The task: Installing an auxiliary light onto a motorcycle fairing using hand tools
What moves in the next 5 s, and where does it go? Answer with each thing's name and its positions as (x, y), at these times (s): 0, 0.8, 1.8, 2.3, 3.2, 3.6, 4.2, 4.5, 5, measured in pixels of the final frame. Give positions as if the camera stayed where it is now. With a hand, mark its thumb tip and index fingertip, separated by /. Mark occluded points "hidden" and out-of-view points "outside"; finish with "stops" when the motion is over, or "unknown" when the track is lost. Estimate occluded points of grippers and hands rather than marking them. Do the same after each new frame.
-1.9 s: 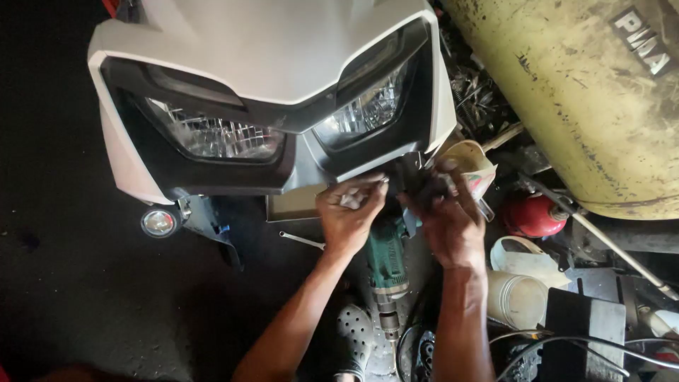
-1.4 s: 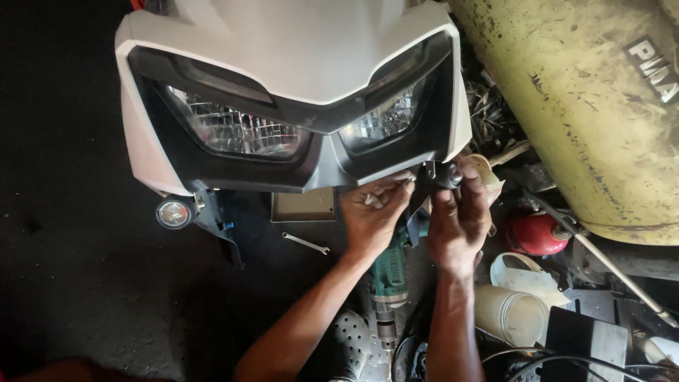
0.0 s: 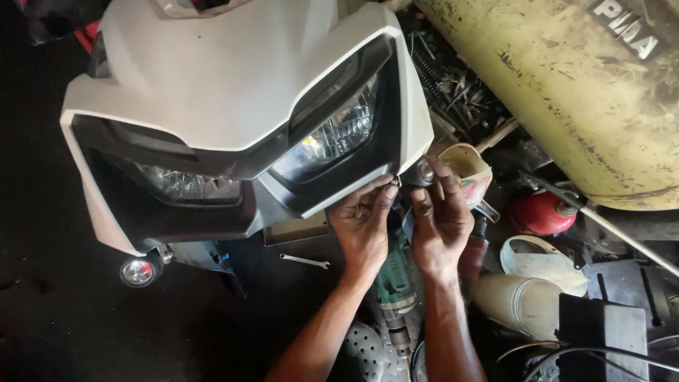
small silver bolt: (396, 183) (393, 183) (394, 183) (393, 183) hidden hidden hidden (385, 166) (386, 178)
left hand: (393, 187)/(389, 176) (392, 189)/(389, 179) (393, 188)/(389, 178) (387, 186)/(389, 180) (405, 177)/(410, 183) unknown
right hand: (416, 190)/(434, 164) (403, 193)/(417, 168) (404, 191)/(419, 167) (419, 193)/(438, 170) (462, 218)/(459, 180) unknown

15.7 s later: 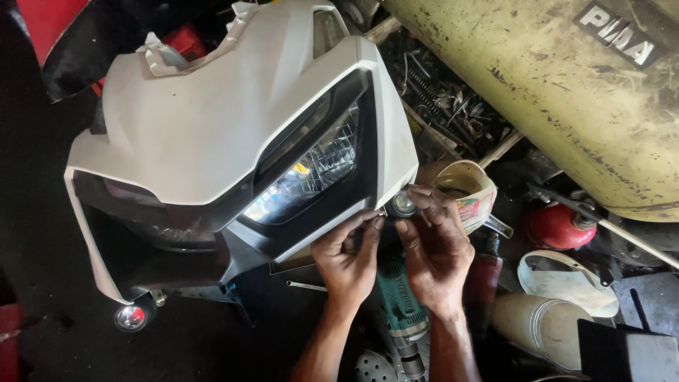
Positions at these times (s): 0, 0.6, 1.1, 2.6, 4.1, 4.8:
right hand: (398, 220)/(410, 197) (401, 219)/(415, 194) (400, 217)/(419, 193) (398, 220)/(417, 200) (379, 225)/(414, 199) (384, 224)/(420, 193)

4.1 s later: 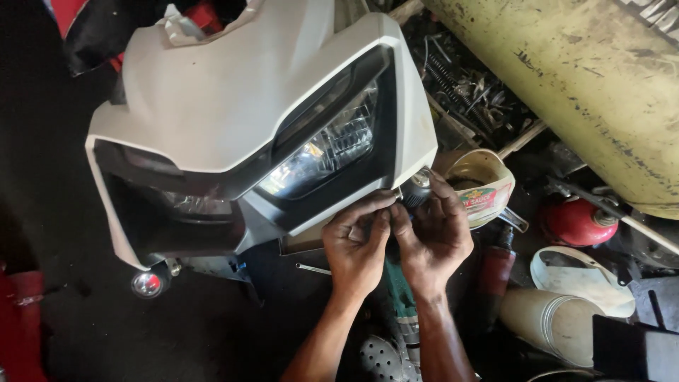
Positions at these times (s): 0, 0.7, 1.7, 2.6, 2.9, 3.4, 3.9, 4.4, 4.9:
black cylindrical auxiliary light: (416, 189) (416, 189) (428, 195) (434, 214) (405, 221) (429, 216) (435, 231) (435, 235) (422, 230)
small silver bolt: (397, 196) (399, 197) (400, 195) (397, 195) (397, 196) (396, 197) (413, 240) (414, 243) (410, 247)
left hand: (390, 210)/(395, 200) (392, 201)/(392, 193) (399, 199)/(394, 189) (394, 199)/(389, 191) (387, 201)/(396, 193) (396, 202)/(395, 190) (415, 245)/(410, 233) (413, 243)/(414, 237) (411, 249)/(411, 238)
right hand: (394, 207)/(431, 182) (399, 206)/(438, 176) (408, 208)/(448, 178) (423, 234)/(444, 203) (392, 241)/(414, 203) (429, 228)/(432, 207) (452, 241)/(438, 224) (439, 252)/(436, 232) (436, 238)/(430, 219)

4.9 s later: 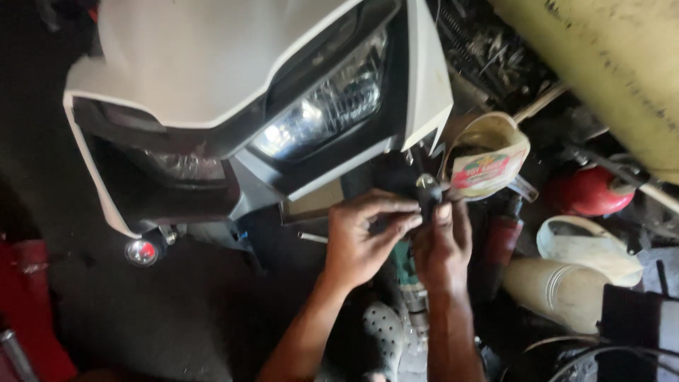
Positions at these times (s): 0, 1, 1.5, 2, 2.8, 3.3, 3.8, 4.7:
black cylindrical auxiliary light: (430, 196) (306, 212) (333, 231) (331, 235) (351, 229) (357, 227) (350, 214) (358, 222)
small silver bolt: (418, 213) hidden hidden (341, 202) (376, 214) (386, 214) (404, 217) (376, 230)
small metal hex driver: hidden (339, 294) (339, 294) (356, 275) (395, 233) (390, 233) (406, 231) (390, 241)
left hand: (419, 215)/(419, 203) (297, 191)/(298, 191) (344, 206)/(341, 196) (342, 210)/(339, 202) (380, 225)/(372, 218) (393, 222)/(383, 218) (334, 172)/(366, 181) (374, 236)/(377, 221)
right hand: (445, 205)/(439, 184) (347, 225)/(353, 237) (362, 318)/(363, 315) (345, 308)/(344, 300) (407, 241)/(412, 248) (387, 244)/(390, 233) (406, 240)/(402, 236) (399, 253)/(396, 245)

